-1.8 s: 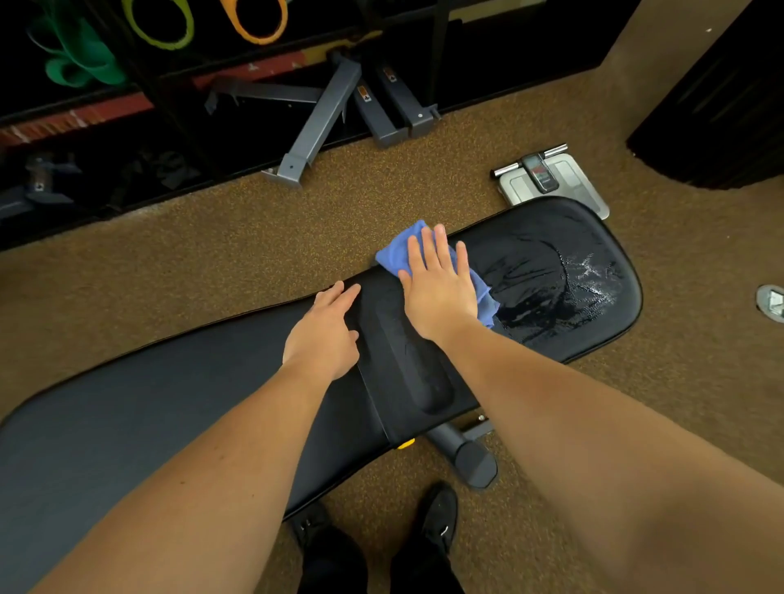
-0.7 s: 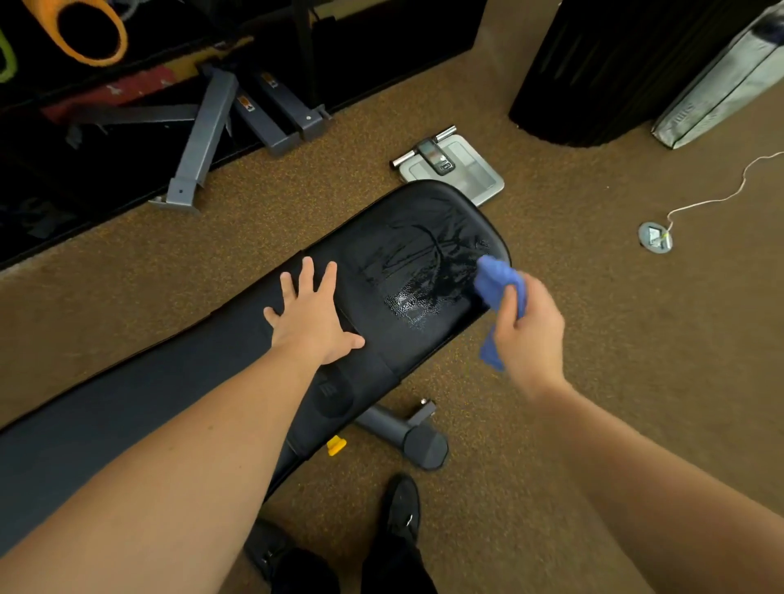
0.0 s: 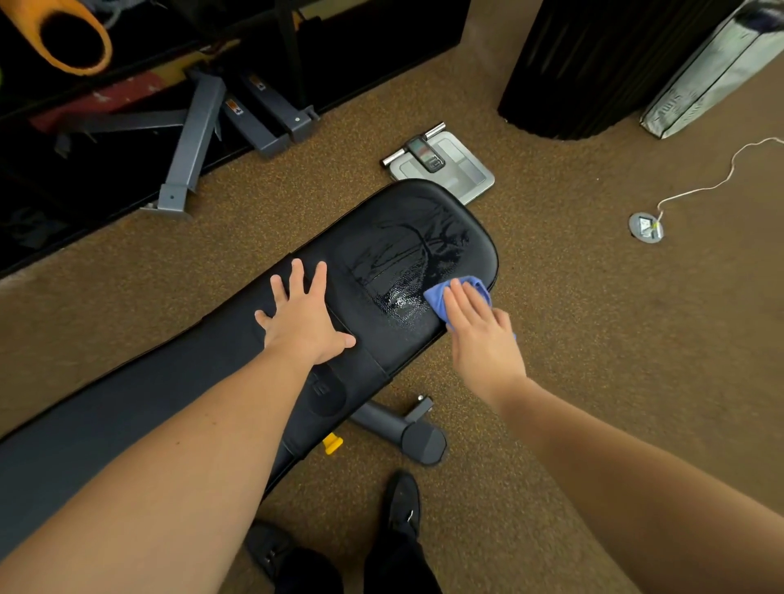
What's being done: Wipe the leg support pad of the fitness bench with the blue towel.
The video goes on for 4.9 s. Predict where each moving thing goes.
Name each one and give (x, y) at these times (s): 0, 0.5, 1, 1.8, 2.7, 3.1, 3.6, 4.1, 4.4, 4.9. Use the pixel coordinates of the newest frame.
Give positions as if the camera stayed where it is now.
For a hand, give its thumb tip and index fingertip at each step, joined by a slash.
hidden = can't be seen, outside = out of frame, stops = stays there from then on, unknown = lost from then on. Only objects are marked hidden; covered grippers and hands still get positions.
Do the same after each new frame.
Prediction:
blue towel: (461, 304) (400, 353) (502, 230) (437, 319) (385, 342) (323, 272) (312, 222) (346, 220) (386, 196) (465, 209)
left hand: (351, 340)/(318, 261) (351, 340)/(317, 261) (351, 340)/(317, 262) (351, 341)/(317, 262) (323, 338)/(288, 261) (320, 338)/(284, 262) (328, 330)/(279, 259) (328, 322)/(276, 253) (329, 320)/(276, 250) (364, 294)/(328, 233)
right hand: (458, 334)/(453, 292) (398, 380)/(390, 348) (512, 221)/(543, 189) (431, 335)/(432, 295) (378, 377)/(374, 333) (326, 297)/(325, 269) (314, 237)/(315, 209) (355, 231)/(338, 218) (392, 207)/(375, 192) (466, 226)/(460, 203)

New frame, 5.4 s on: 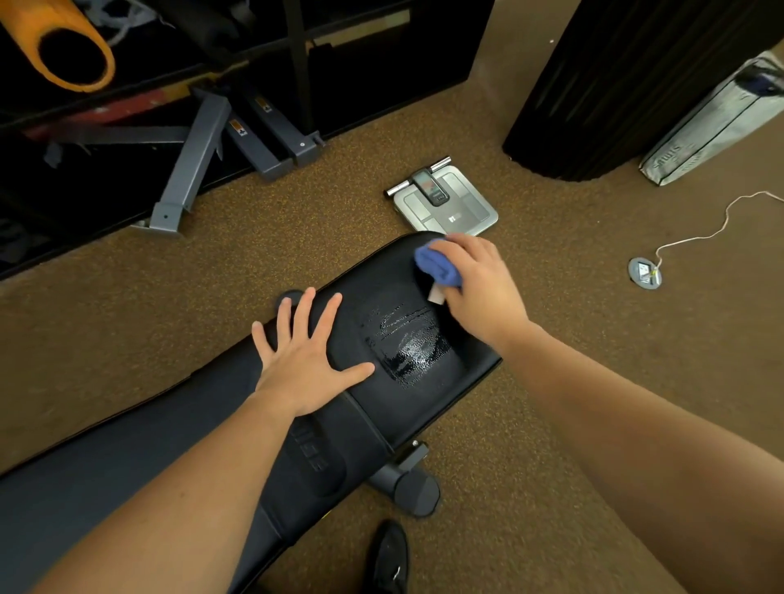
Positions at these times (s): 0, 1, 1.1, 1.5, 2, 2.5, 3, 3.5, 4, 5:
blue towel: (440, 266) (480, 318) (478, 330) (410, 418) (440, 392) (469, 364) (403, 422) (372, 399) (337, 343) (360, 263)
left hand: (374, 363)/(334, 291) (371, 364)/(336, 293) (368, 362)/(335, 294) (348, 392)/(316, 318) (345, 404)/(313, 325) (344, 403)/(314, 327) (346, 404)/(315, 327) (328, 414)/(276, 327) stops
right hand: (450, 283)/(436, 248) (479, 347)/(473, 310) (476, 357)/(470, 322) (401, 447)/(393, 407) (463, 373)/(468, 357) (435, 369)/(481, 319) (387, 448)/(389, 399) (361, 422)/(345, 366) (326, 353)/(304, 311) (344, 266)/(358, 263)

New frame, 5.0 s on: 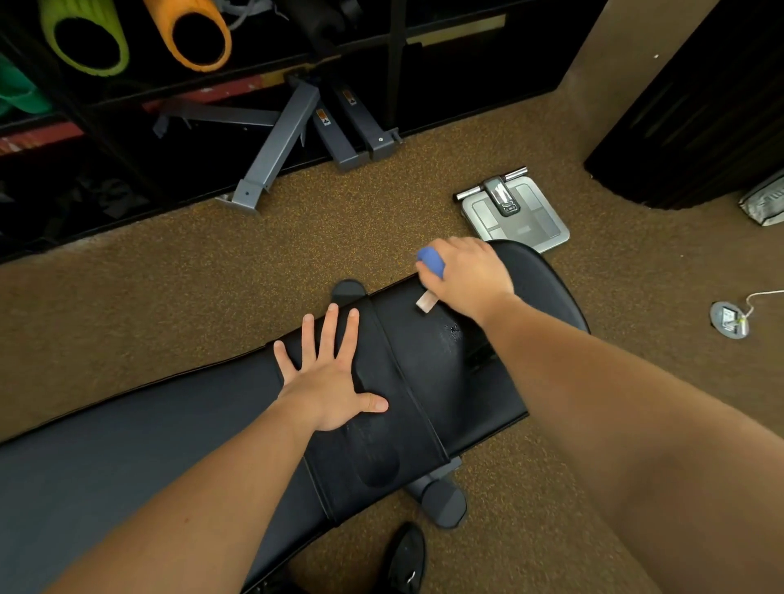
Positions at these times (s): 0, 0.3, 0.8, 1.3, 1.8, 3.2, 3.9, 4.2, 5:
blue towel: (439, 262) (505, 244) (554, 295) (538, 363) (460, 417) (441, 272) (542, 280) (540, 321) (526, 335)
left hand: (389, 405)/(352, 312) (389, 405)/(352, 311) (392, 402)/(357, 304) (395, 404)/(373, 300) (396, 403)/(374, 298) (399, 403)/(360, 294) stops
right hand: (424, 263)/(435, 262) (487, 249)/(491, 238) (538, 308)/(554, 273) (513, 390)/(524, 339) (459, 434)/(444, 396) (418, 257)/(437, 253) (533, 290)/(538, 255) (532, 346)/(521, 305) (514, 358)/(511, 311)

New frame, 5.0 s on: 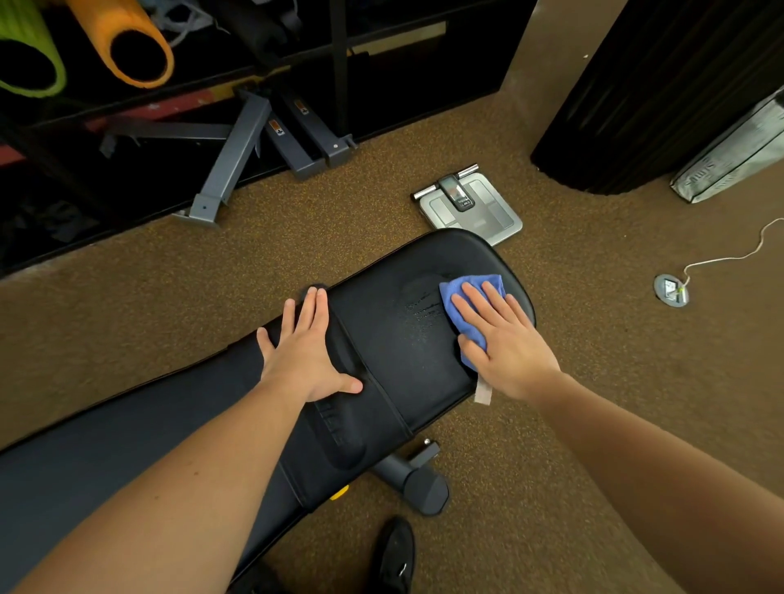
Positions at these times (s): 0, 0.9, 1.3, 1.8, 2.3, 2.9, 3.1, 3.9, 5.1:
blue towel: (473, 312) (483, 256) (487, 300) (373, 293) (496, 275) (420, 340) (416, 329) (417, 323) (448, 249)
left hand: (362, 388)/(317, 288) (362, 385)/(317, 287) (363, 386)/(317, 288) (362, 386)/(316, 288) (362, 386)/(317, 288) (361, 385)/(316, 296) (391, 339)/(362, 285) (410, 325)/(396, 321) (339, 347)/(307, 279)
right hand: (464, 334)/(459, 292) (485, 265)/(484, 232) (461, 327)/(471, 282) (371, 321)/(353, 289) (494, 285)/(495, 254) (417, 321)/(425, 292) (418, 304)/(422, 294) (425, 308)/(426, 282) (441, 254)/(450, 231)

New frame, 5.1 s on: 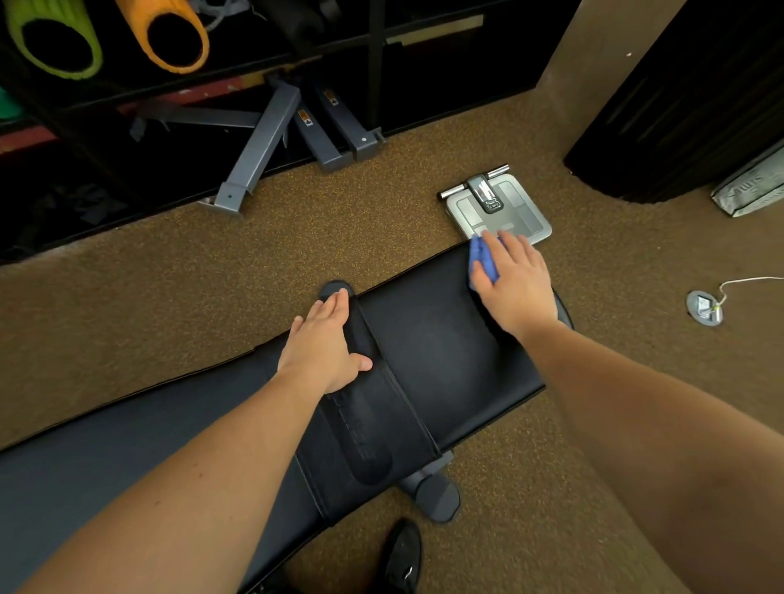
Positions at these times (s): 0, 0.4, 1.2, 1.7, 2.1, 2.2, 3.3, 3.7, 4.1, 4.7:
blue towel: (486, 260) (413, 348) (427, 369) (529, 294) (419, 371) (438, 384) (543, 351) (504, 385) (553, 336) (500, 238)
left hand: (368, 356)/(338, 283) (368, 356)/(338, 284) (372, 355)/(346, 288) (407, 415)/(362, 314) (409, 420)/(363, 315) (408, 419)/(364, 315) (408, 419)/(365, 315) (409, 421)/(364, 316) (408, 419)/(363, 316) (404, 412)/(365, 315)
right hand: (479, 265)/(489, 240) (392, 362)/(393, 321) (412, 391)/(406, 348) (514, 304)/(527, 268) (410, 396)/(400, 354) (436, 411)/(419, 371) (531, 349)/(559, 328) (478, 392)/(515, 359) (538, 337)/(562, 321) (484, 232)/(497, 239)

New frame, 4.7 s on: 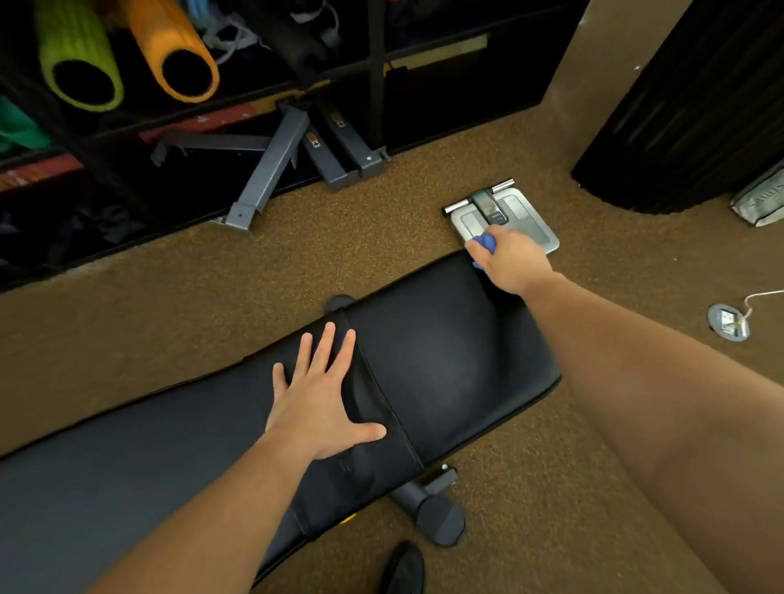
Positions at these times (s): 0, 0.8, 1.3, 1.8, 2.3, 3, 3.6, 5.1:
blue towel: (488, 249) (404, 351) (459, 285) (453, 381) (291, 345) (333, 473) (241, 370) (358, 454)
left hand: (385, 425)/(348, 326) (333, 390)/(300, 330) (330, 393)/(299, 334) (270, 407)/(253, 355) (177, 478)/(152, 418) (174, 478)/(151, 421) (137, 486)/(118, 432) (97, 509)/(86, 454)
right hand: (471, 243)/(485, 250) (392, 389)/(369, 364) (441, 304)/(436, 275) (426, 391)/(423, 360) (249, 363)/(249, 338) (302, 499)/(300, 453) (202, 385)/(221, 356) (341, 478)/(342, 436)

